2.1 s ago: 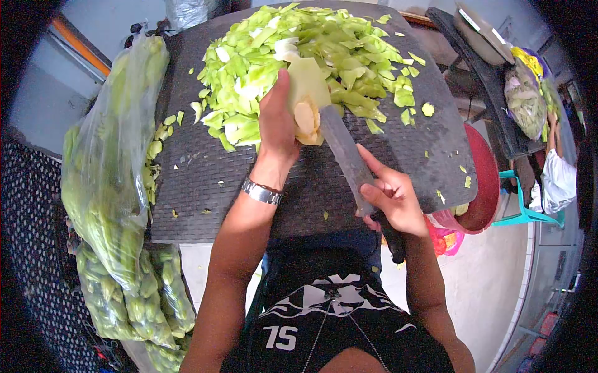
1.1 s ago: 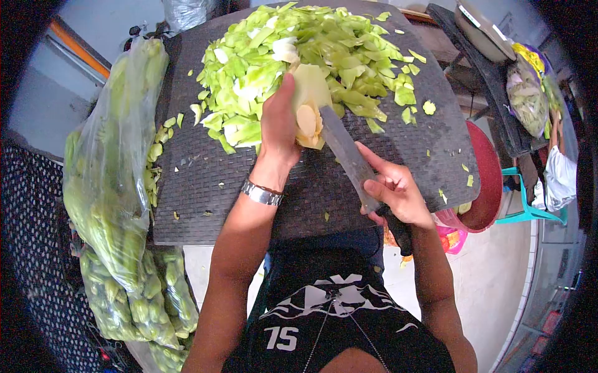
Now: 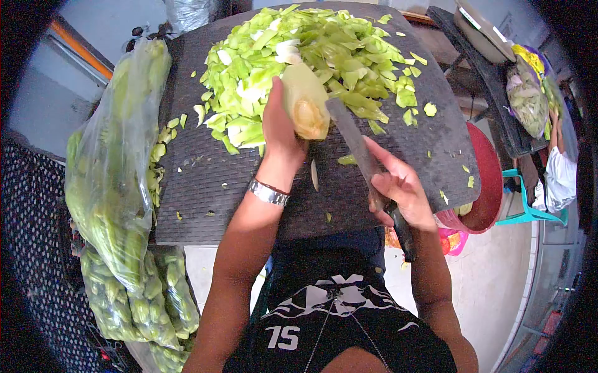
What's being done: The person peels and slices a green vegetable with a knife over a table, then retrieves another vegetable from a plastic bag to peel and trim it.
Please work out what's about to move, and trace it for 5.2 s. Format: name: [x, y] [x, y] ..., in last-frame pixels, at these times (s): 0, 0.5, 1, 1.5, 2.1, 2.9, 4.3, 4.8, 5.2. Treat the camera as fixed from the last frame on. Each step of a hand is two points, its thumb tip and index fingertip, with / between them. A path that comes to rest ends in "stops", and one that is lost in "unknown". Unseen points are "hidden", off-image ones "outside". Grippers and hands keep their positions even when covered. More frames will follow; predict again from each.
large kitchen knife with black handle: [369, 170] [336, 161] [337, 161] [334, 153] [351, 118] [362, 76] [369, 73] [321, 89] [332, 93]
peeled pale chayote half: [306, 101] [290, 98] [290, 98] [287, 98] [288, 108] [292, 108] [263, 95] [283, 98] [289, 102]
left hand: [272, 79]/[301, 75] [255, 73]/[295, 67] [252, 74]/[292, 66] [249, 80]/[290, 68] [254, 87]/[271, 80] [274, 90]/[289, 81] [213, 76]/[265, 58] [250, 74]/[286, 69] [265, 76]/[289, 72]
right hand: [374, 180]/[365, 143] [374, 199]/[349, 159] [373, 204]/[347, 163] [366, 198]/[342, 152] [365, 162]/[363, 119] [340, 97]/[351, 98] [334, 101]/[352, 88] [296, 118]/[315, 101] [302, 117]/[314, 110]

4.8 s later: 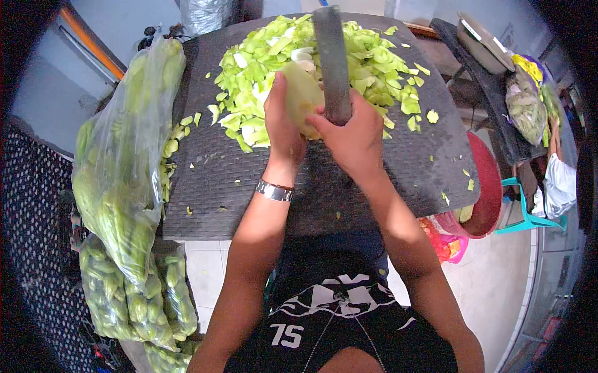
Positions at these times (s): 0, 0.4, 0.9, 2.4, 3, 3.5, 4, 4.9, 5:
large kitchen knife with black handle: [336, 93] [345, 97] [354, 102] [367, 91] [372, 76] [367, 105] stops
peeled pale chayote half: [302, 99] [306, 103] [303, 108] [249, 95] hidden hidden hidden hidden hidden
left hand: [273, 75]/[305, 73] [286, 78]/[307, 77] [288, 83]/[309, 82] [227, 87]/[238, 75] [414, 86]/[415, 97] [131, 152]/[125, 157] [179, 172]/[178, 164] [130, 181]/[130, 182] [133, 181]/[133, 183]
right hand: [313, 118]/[330, 104] [317, 118]/[329, 112] [321, 123]/[328, 118] [342, 99]/[348, 99] [366, 90]/[357, 89] [350, 93]/[354, 103] [350, 94]/[354, 103] [346, 98]/[349, 106] [346, 98]/[349, 106]

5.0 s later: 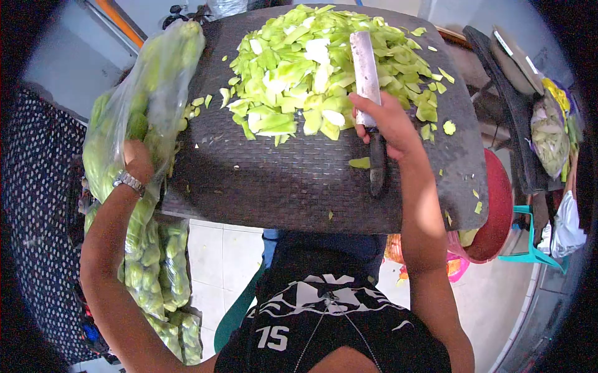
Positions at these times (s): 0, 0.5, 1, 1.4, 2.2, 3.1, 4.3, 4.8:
large kitchen knife with black handle: [370, 107] [370, 107] [364, 107] [358, 111] [349, 114] [391, 101] [342, 101] [366, 102]
whole green chayote: hidden hidden hidden hidden [137, 95] [261, 86] [331, 134] [267, 107]
large clear plastic bag of chayotes: [137, 121] [138, 121] [138, 118] [139, 117] [136, 124] [135, 137] stops
left hand: [142, 154]/[142, 156] [147, 162]/[147, 161] [142, 158]/[139, 156] [146, 153]/[143, 148] [152, 134]/[142, 105] [252, 107]/[275, 78] [334, 164]/[321, 119] [215, 116]/[270, 84]
right hand: [352, 96]/[356, 105] [350, 94]/[355, 104] [347, 99]/[349, 106] [337, 106]/[339, 112] [328, 112]/[335, 119] [389, 82]/[378, 84] [359, 123]/[380, 123] [381, 109]/[377, 148]

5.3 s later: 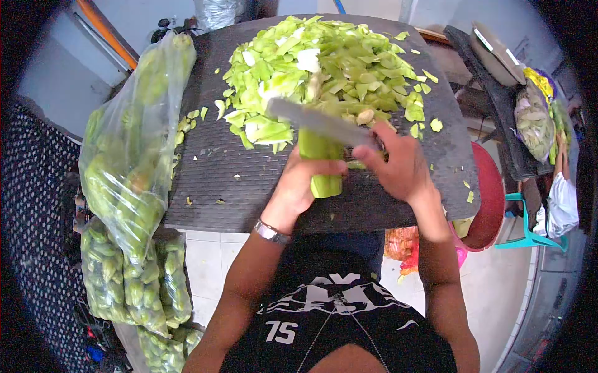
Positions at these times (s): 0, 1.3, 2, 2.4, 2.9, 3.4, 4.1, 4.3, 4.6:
large kitchen knife with black handle: [341, 131] [315, 189] [366, 112] [316, 189] [371, 111] [410, 219] [390, 104] [364, 84] [344, 86]
whole green chayote: [322, 159] [311, 170] [298, 158] [306, 177] [295, 187] [247, 134] [263, 127] [277, 111] [290, 101]
left hand: [339, 166]/[337, 136] [317, 197]/[312, 154] [272, 137]/[307, 134] [269, 152]/[322, 149] [253, 161]/[313, 164] [215, 114]/[272, 115] [232, 100]/[275, 99] [249, 84]/[291, 85] [262, 73]/[299, 76]
right hand: [352, 150]/[373, 140] [338, 205]/[362, 173] [377, 126]/[387, 138] [330, 202]/[354, 164] [379, 122]/[396, 127] [415, 230]/[432, 207] [402, 109]/[422, 117] [371, 88]/[379, 121] [319, 92]/[332, 94]

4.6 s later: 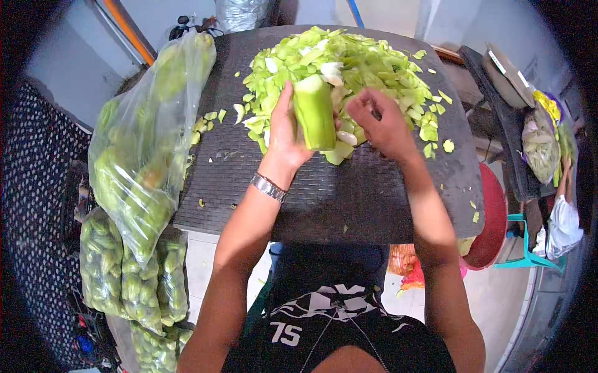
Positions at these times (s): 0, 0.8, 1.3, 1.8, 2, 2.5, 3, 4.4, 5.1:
large kitchen knife with black handle: [370, 104] [310, 149] [391, 93] [321, 137] [322, 142] [383, 96] [323, 127] [358, 112] [366, 123]
whole green chayote: [315, 113] [308, 120] [344, 125] [318, 116] [322, 118] [323, 131] [314, 122] [318, 131] [304, 119]
left hand: [290, 83]/[326, 89] [284, 90]/[310, 90] [326, 105]/[351, 108] [298, 96]/[327, 100] [302, 98]/[330, 102] [311, 106]/[342, 115] [299, 100]/[323, 101] [308, 107]/[334, 114] [288, 99]/[315, 102]
right hand: [346, 108]/[357, 111] [319, 169]/[326, 114] [363, 106]/[362, 106] [332, 156]/[354, 133] [333, 158]/[353, 135] [382, 106]/[405, 112] [331, 148]/[348, 138] [363, 123]/[380, 121] [376, 102]/[351, 136]

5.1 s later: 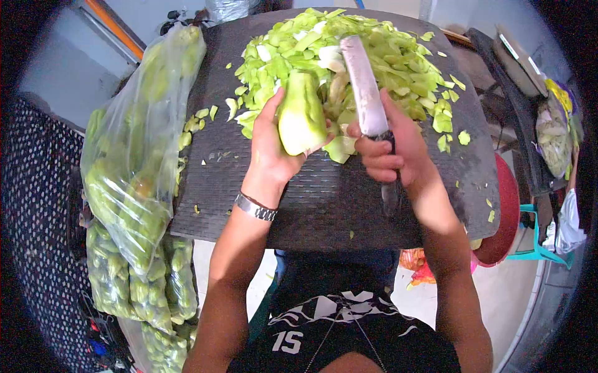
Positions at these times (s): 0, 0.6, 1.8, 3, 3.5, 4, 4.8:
large kitchen knife with black handle: [374, 117] [309, 148] [356, 106] [346, 118] [390, 82] [364, 97] [326, 136]
whole green chayote: [301, 113] [306, 117] [322, 126] [326, 138] [327, 133] [301, 117] [312, 118]
left hand: [280, 91]/[312, 92] [287, 93]/[315, 92] [304, 97]/[340, 105] [317, 107]/[345, 119] [314, 100]/[345, 113] [286, 92]/[317, 93] [291, 100]/[327, 99]
right hand: [385, 90]/[356, 133] [320, 168]/[348, 140] [367, 120]/[390, 112] [358, 138]/[375, 117] [400, 98]/[415, 108] [375, 112]/[353, 127] [337, 160]/[361, 129]

